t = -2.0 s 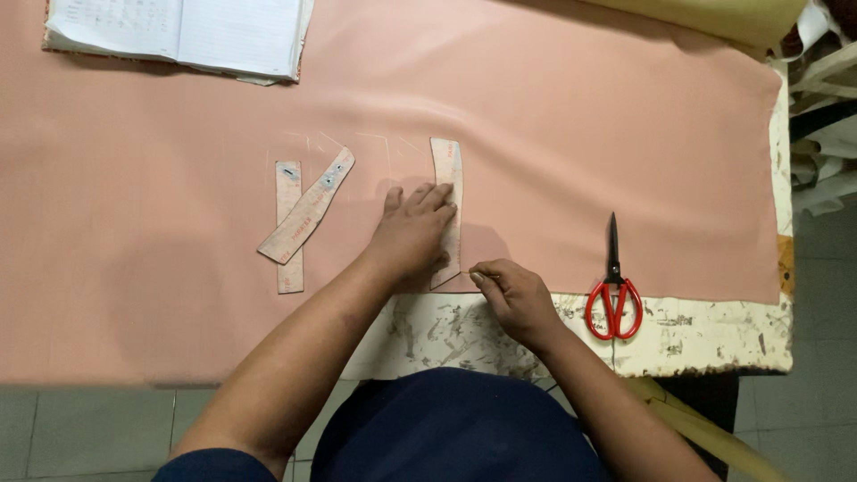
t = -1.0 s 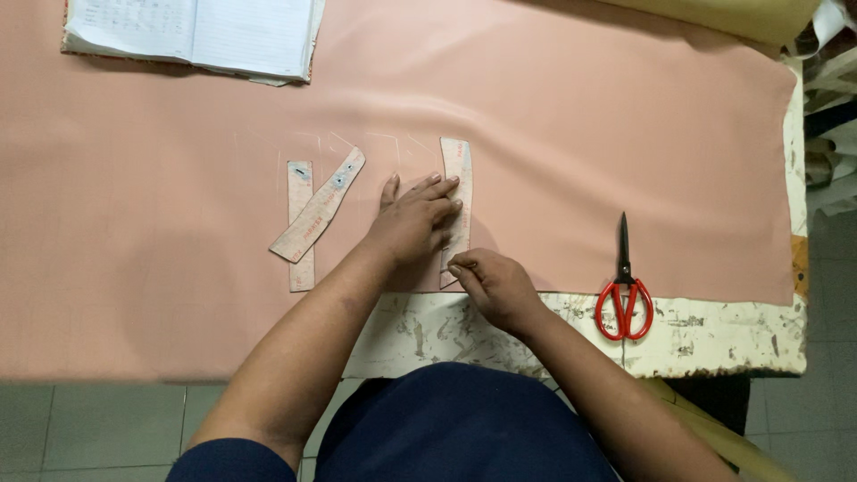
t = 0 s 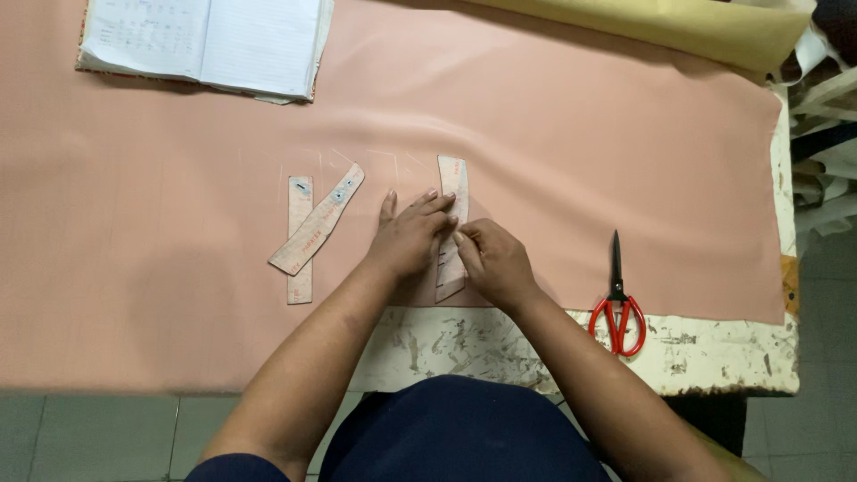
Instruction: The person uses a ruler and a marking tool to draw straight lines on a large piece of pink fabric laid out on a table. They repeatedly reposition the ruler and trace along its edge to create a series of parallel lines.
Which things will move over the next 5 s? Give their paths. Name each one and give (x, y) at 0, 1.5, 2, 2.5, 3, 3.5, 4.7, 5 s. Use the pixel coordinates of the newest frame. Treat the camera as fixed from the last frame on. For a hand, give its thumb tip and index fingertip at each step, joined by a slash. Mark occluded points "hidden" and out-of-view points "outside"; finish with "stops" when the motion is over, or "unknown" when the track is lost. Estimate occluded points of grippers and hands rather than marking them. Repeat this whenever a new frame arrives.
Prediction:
notched cardboard template ruler: (454, 226) (482, 234) (479, 232) (478, 235) stops
thin marking tool: (457, 230) (512, 257) (505, 263) (506, 265) (504, 265) (503, 270) (468, 239) (481, 199)
left hand: (451, 233)/(452, 222) (459, 260)/(463, 221) (454, 254)/(466, 233) (448, 247)/(466, 238) (459, 269)/(464, 239) (463, 283)/(464, 237) (476, 304)/(475, 268) (484, 290)/(486, 258)
right hand: (459, 238)/(462, 236) (493, 261)/(499, 258) (487, 271)/(496, 245) (486, 278)/(494, 248) (485, 279)/(492, 249) (485, 280)/(492, 250) (469, 241)/(472, 240) (483, 201)/(485, 200)

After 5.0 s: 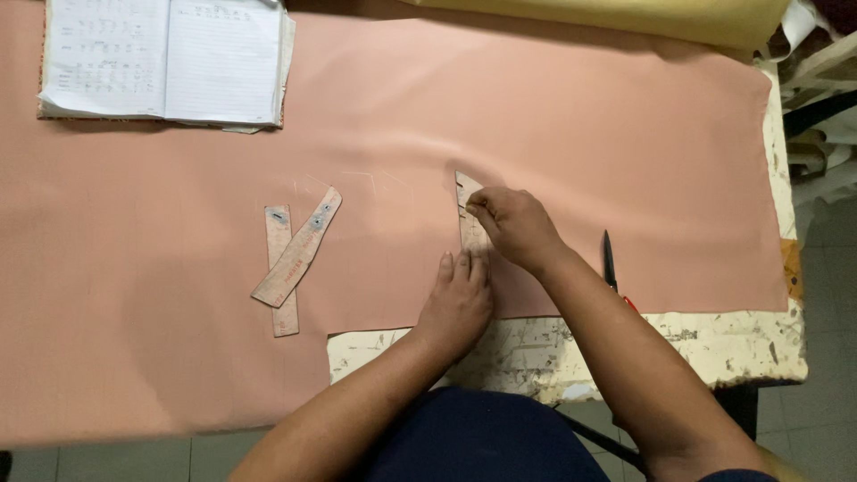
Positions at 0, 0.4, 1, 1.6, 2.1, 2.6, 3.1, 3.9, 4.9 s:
notched cardboard template ruler: (474, 244) (473, 243) (475, 243) (474, 242) (471, 245) (469, 239) (471, 241) (440, 221) (489, 232)
thin marking tool: (469, 205) (467, 194) (468, 178) (485, 176) (497, 265) (492, 313) (466, 301) (583, 262) (518, 245)
left hand: (480, 296)/(479, 264) (478, 289)/(479, 265) (479, 287)/(483, 256) (473, 289)/(479, 266) (461, 282)/(473, 258) (464, 291)/(469, 243) (462, 258)/(472, 250) (442, 276)/(417, 234) (476, 270)/(471, 232)
right hand: (471, 208)/(472, 206) (469, 198)/(474, 195) (470, 179)/(473, 177) (487, 174)/(492, 174) (501, 270)/(501, 264) (496, 321)/(496, 314) (472, 305)/(471, 299) (576, 276)/(585, 255) (500, 246)/(501, 242)

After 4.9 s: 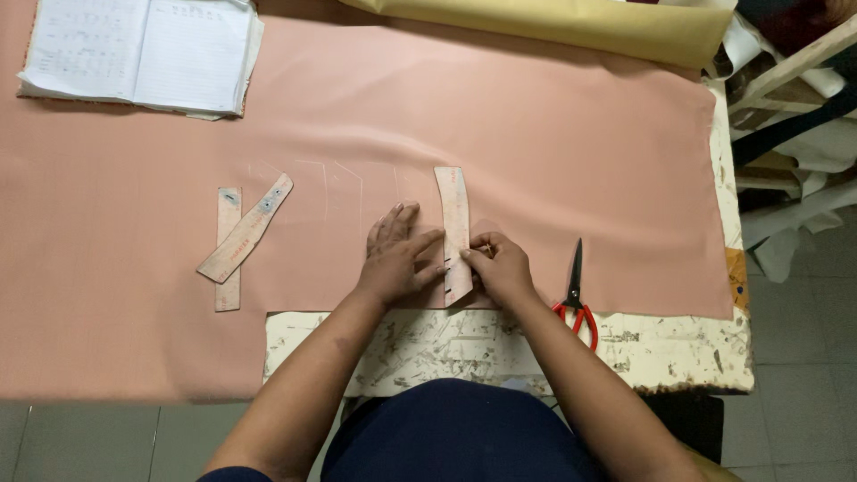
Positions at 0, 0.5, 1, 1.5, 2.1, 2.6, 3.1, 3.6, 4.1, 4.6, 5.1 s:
thin marking tool: (485, 250) (485, 272) (481, 272) (481, 274) (480, 274) (480, 275) (449, 230) (447, 182) (448, 168) (475, 189) (475, 292)
left hand: (441, 272)/(439, 235) (428, 247)/(445, 232) (424, 247)/(444, 229) (425, 246)/(443, 233) (442, 277)/(438, 233) (440, 275)/(454, 244) (469, 294)/(466, 268) (474, 274)/(471, 242) (460, 254)/(460, 206) (455, 288)/(457, 205) (455, 277)/(454, 197)
right hand: (466, 250)/(469, 247) (466, 289)/(469, 244) (465, 287)/(466, 242) (464, 294)/(467, 242) (462, 295)/(468, 244) (464, 293)/(470, 252) (448, 231)/(452, 229) (447, 184)/(448, 184) (452, 171)/(454, 168) (478, 191)/(480, 190) (481, 295)/(482, 291)

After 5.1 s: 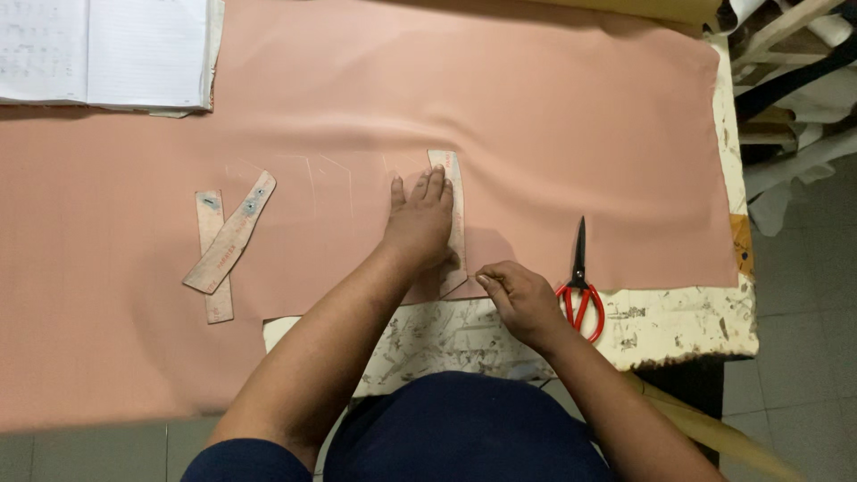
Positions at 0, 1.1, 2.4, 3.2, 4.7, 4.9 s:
notched cardboard template ruler: (453, 222) (453, 220) (453, 221) (486, 211) (475, 219) (476, 220)
thin marking tool: (475, 276) (455, 271) (446, 227) (485, 267) (502, 246) (502, 247)
left hand: (453, 261)/(446, 179) (449, 260)/(445, 186) (438, 212)/(446, 189) (464, 248)/(464, 233) (464, 264)/(466, 224) (462, 265)/(472, 234)
right hand: (482, 279)/(482, 274) (460, 277)/(462, 270) (449, 231)/(451, 226) (493, 262)/(476, 259) (483, 256)/(497, 234) (484, 256)/(496, 234)

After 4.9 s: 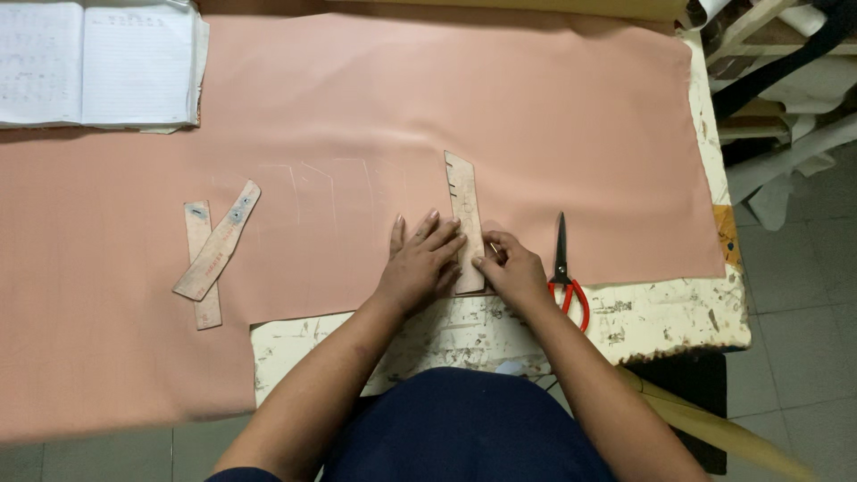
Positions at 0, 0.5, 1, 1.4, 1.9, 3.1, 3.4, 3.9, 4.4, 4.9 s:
thin marking tool: (494, 249) (497, 253) (496, 255) (496, 256) (496, 258) (465, 193) (464, 187) (457, 163) (457, 154) (485, 173)
left hand: (454, 269)/(463, 237) (453, 269)/(461, 241) (430, 252)/(457, 239) (450, 275)/(457, 242) (452, 279)/(457, 243) (477, 273)/(477, 254) (477, 268)/(479, 251) (478, 257)/(477, 231) (478, 252)/(477, 235) (468, 254)/(472, 235)
right hand: (476, 259)/(488, 237) (476, 261)/(485, 235) (476, 263)/(483, 235) (476, 264)/(483, 236) (477, 267)/(482, 238) (467, 194)/(468, 190) (467, 189)/(467, 185) (459, 167)/(461, 164) (457, 154)/(458, 153) (485, 170)/(488, 168)

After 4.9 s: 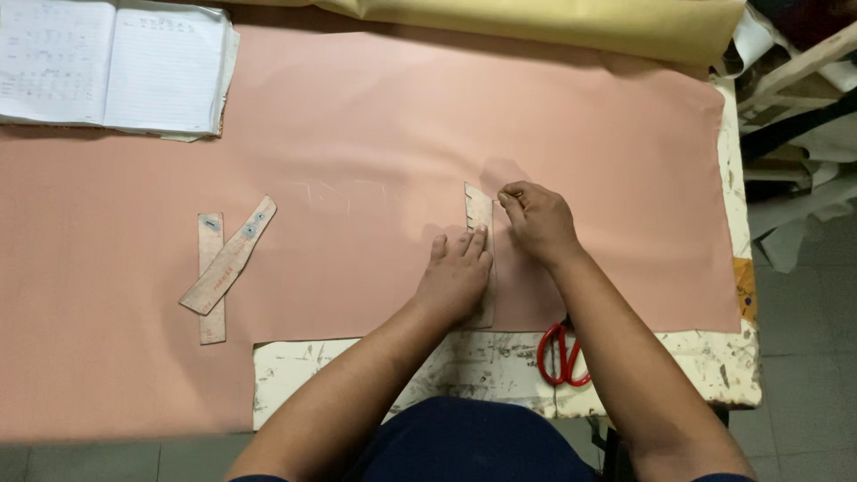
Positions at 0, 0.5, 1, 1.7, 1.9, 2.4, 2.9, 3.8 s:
notched cardboard template ruler: (481, 254) (480, 249) (477, 246) (473, 248) (470, 248) (423, 229) (497, 260) (503, 242)
thin marking tool: (501, 198) (501, 316) (473, 321) (480, 257) (518, 294) hidden hidden (530, 276)
red-handled scissors: (570, 321) (570, 321) (570, 321) (570, 321) (570, 321) (595, 333) stops
left hand: (476, 276)/(481, 257) (468, 305)/(479, 242) (464, 286)/(478, 240) (465, 260)/(473, 243) (495, 299)/(473, 236) (425, 280)/(403, 257) (474, 266)/(475, 232) (488, 304)/(490, 251)
right hand: (501, 195)/(504, 193) (506, 321)/(504, 314) (479, 328)/(477, 320) (485, 268)/(486, 262) (515, 297)/(513, 285) (554, 313)/(551, 302) (515, 282)/(513, 285) (510, 305)/(515, 256)

